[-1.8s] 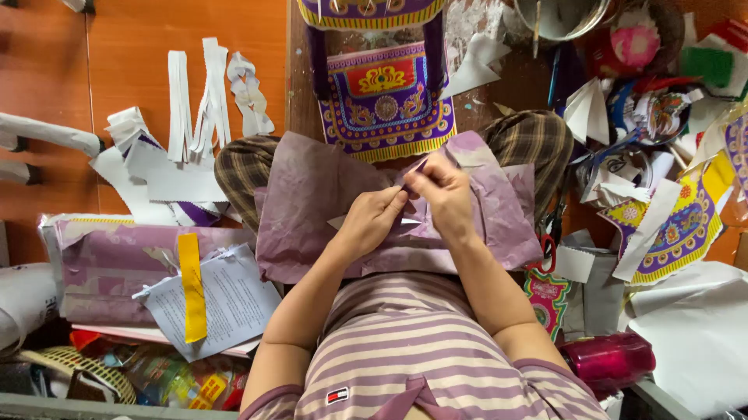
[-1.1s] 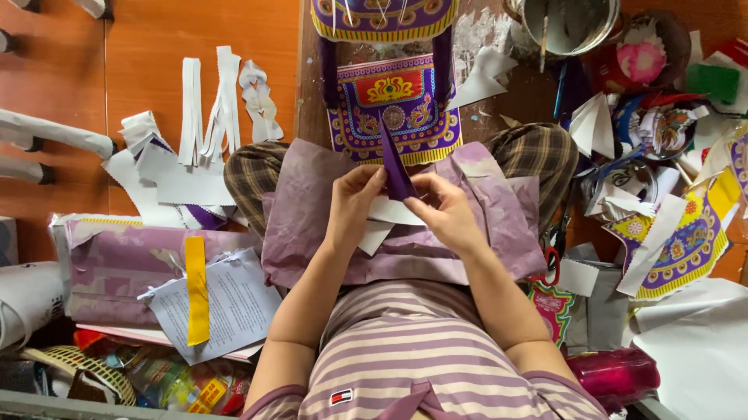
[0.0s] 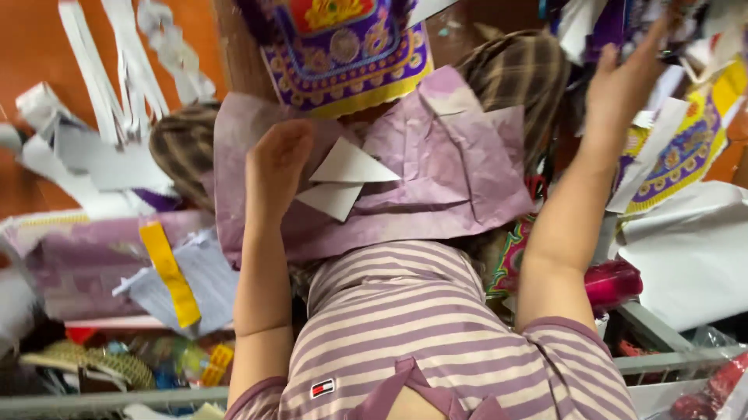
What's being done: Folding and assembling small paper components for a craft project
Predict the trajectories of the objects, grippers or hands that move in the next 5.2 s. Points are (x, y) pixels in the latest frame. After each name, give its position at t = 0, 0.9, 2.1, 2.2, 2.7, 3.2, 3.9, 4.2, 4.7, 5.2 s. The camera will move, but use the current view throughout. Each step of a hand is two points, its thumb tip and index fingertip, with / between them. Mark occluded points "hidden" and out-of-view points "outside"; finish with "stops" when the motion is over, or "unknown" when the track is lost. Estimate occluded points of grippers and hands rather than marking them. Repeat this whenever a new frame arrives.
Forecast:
purple paper cone: (608, 30) (569, 48) stops
purple and white paper triangle: (351, 166) (328, 146) (325, 148) (323, 149) (321, 155) (339, 188) (453, 171) (473, 169) stops
purple and white paper triangle: (332, 199) (332, 199) (332, 199) (332, 199) (332, 199) (332, 199) (341, 180) (355, 175) (360, 168) (366, 169)
left hand: (308, 142)/(310, 128) (312, 143)/(323, 123) (349, 157)/(343, 140) (347, 155)/(341, 143) (325, 147)/(325, 147) (362, 163)/(363, 161) (345, 175)/(337, 158) (358, 176)/(357, 174) (360, 174)/(358, 171) (358, 172)/(359, 164)
right hand: (607, 53)/(660, 16) (377, 167)/(381, 149) (388, 149)/(390, 135) (389, 148)/(389, 136) (389, 138)/(389, 139) (415, 125)/(414, 122) (494, 130)/(501, 112) (411, 171)/(404, 154) (386, 173)/(374, 162) (381, 167)/(381, 172)

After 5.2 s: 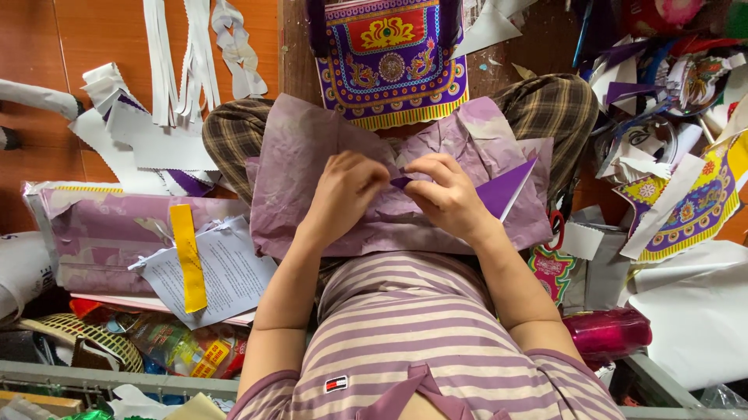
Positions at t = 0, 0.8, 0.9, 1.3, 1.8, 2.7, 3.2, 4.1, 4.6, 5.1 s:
purple and white paper triangle: (505, 190) (505, 190) (505, 190) (505, 190) (505, 190) (505, 190) (505, 190) (499, 199) (496, 203) (444, 201)
purple and white paper triangle: (400, 182) (394, 180) (394, 181) (395, 215) (388, 214) (408, 214) (424, 214) (462, 195) (455, 200) (446, 208)
left hand: (383, 187)/(387, 180) (382, 185)/(375, 180) (381, 181)/(377, 174) (363, 205)/(380, 194) (403, 201)/(409, 192) (410, 182)/(418, 175) (412, 186)/(419, 180) (406, 187)/(414, 181) (411, 187)/(417, 181) (421, 194)/(426, 190)
right hand: (407, 185)/(406, 189) (428, 180)/(437, 166) (434, 177)/(441, 170) (446, 192)/(443, 189) (436, 184)/(422, 193) (422, 173)/(422, 170) (425, 171)/(424, 173) (467, 157)/(462, 165) (507, 172)/(522, 147) (469, 173)/(457, 161)

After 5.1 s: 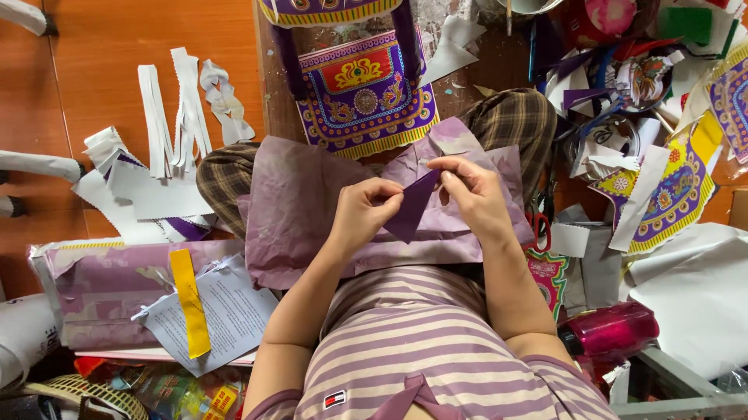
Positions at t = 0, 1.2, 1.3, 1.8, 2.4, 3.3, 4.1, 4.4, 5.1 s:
purple and white paper triangle: (414, 204) (410, 210) (410, 210) (408, 206) (407, 204) (389, 215) (401, 209) (404, 197) (404, 181)
purple and white paper triangle: (409, 210) (408, 213) (408, 213) (406, 210) (405, 207) (386, 218) (400, 211) (403, 197) (404, 182)
left hand: (400, 201)/(404, 197) (411, 194)/(415, 179) (412, 192)/(417, 179) (407, 192)/(414, 181) (390, 194)/(391, 194) (375, 235)/(391, 219) (410, 210)/(406, 222) (412, 208)/(405, 221) (403, 194)/(402, 211)
right hand: (443, 176)/(430, 166) (422, 177)/(424, 173) (422, 178)/(424, 173) (435, 168)/(435, 170) (426, 173)/(432, 178) (424, 202)/(418, 205) (409, 188)/(406, 182) (412, 181)/(413, 181) (431, 156)/(432, 161)

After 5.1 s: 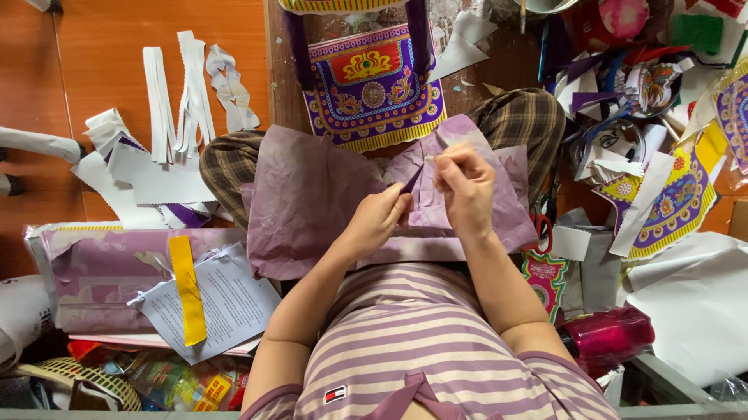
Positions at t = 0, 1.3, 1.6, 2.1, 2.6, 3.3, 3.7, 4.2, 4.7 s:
purple and white paper triangle: (411, 182) (404, 199) (394, 181) (385, 162) (448, 139) (541, 103) (586, 85) stops
purple and white paper triangle: (410, 183) (403, 202) (394, 184) (385, 164) (448, 142) (541, 104) (586, 85) stops
purple and white paper triangle: (472, 29) (472, 29) (472, 29) (472, 29) (472, 29) (472, 29) (468, 42) (478, 42) (466, 55)
left hand: (409, 195)/(407, 213) (405, 197)/(405, 194) (393, 177)/(392, 176) (374, 161)/(379, 153) (392, 174)/(392, 153) (392, 166)/(399, 162) (388, 165)/(395, 163) (384, 164)/(393, 161) (362, 192)/(373, 188)
right hand: (440, 159)/(440, 164) (414, 165)/(417, 173) (403, 189)/(394, 189) (400, 196)/(396, 192) (461, 165)/(463, 155) (579, 67)/(583, 65) (460, 70)/(473, 43) (480, 82)/(480, 76) (467, 94)/(467, 90)

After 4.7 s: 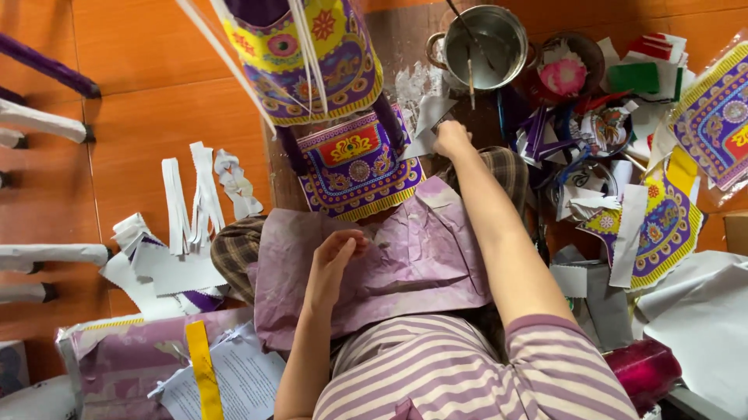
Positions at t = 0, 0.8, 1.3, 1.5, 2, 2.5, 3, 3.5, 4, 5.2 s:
purple and white paper triangle: (431, 113) (361, 230) (364, 235) (366, 231) (359, 233) (366, 242) (373, 225) (372, 220) (347, 219) (353, 217)
purple and white paper triangle: hidden (367, 231) (369, 234) (373, 231) (367, 233) (376, 239) (391, 229) (399, 228) (395, 232) (375, 244)
left hand: (351, 239)/(361, 235) (369, 233)/(365, 221) (356, 229)/(366, 221) (363, 229)/(374, 225) (365, 232)/(375, 222) (370, 238)/(372, 225) (368, 251)/(371, 222) (378, 246)/(376, 220) (338, 229)/(346, 221) (366, 233)/(365, 233)
right hand: (439, 144)/(438, 140) (383, 249)/(385, 246) (377, 247)/(390, 246) (372, 249)/(392, 247) (373, 241)/(381, 246) (377, 244)/(378, 238) (391, 227)/(389, 223) (398, 221)/(396, 220) (404, 222)/(406, 212) (388, 222)/(401, 199)

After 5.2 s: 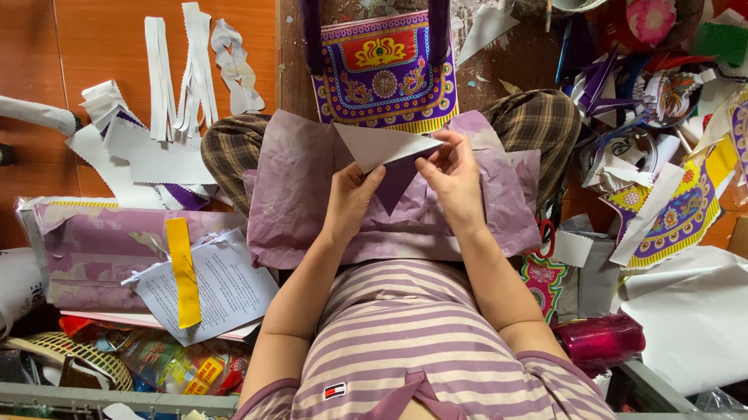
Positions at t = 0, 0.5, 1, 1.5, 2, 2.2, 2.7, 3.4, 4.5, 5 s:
purple and white paper triangle: (381, 145) (380, 148) (383, 213) (385, 216) (398, 204) (395, 203) (396, 194) (387, 176) (410, 187) (415, 181)
purple and white paper triangle: (397, 181) (394, 193) (383, 218) (384, 220) (397, 208) (393, 207) (395, 197) (387, 179) (409, 189) (414, 182)
left hand: (391, 166)/(389, 166) (392, 175)/(387, 176) (372, 207)/(383, 193) (394, 193)/(401, 190) (398, 185)/(406, 182) (393, 182)/(402, 178) (388, 183)/(395, 180) (380, 179)/(383, 170) (411, 197)/(404, 212) (410, 187)/(405, 209)
right hand: (416, 160)/(436, 136) (423, 161)/(425, 159) (427, 188)/(423, 185) (424, 185)/(410, 188) (423, 161)/(421, 161) (422, 161)/(420, 151) (414, 163)/(415, 166) (417, 173)/(416, 166) (419, 174)/(418, 169) (422, 167)/(418, 167)

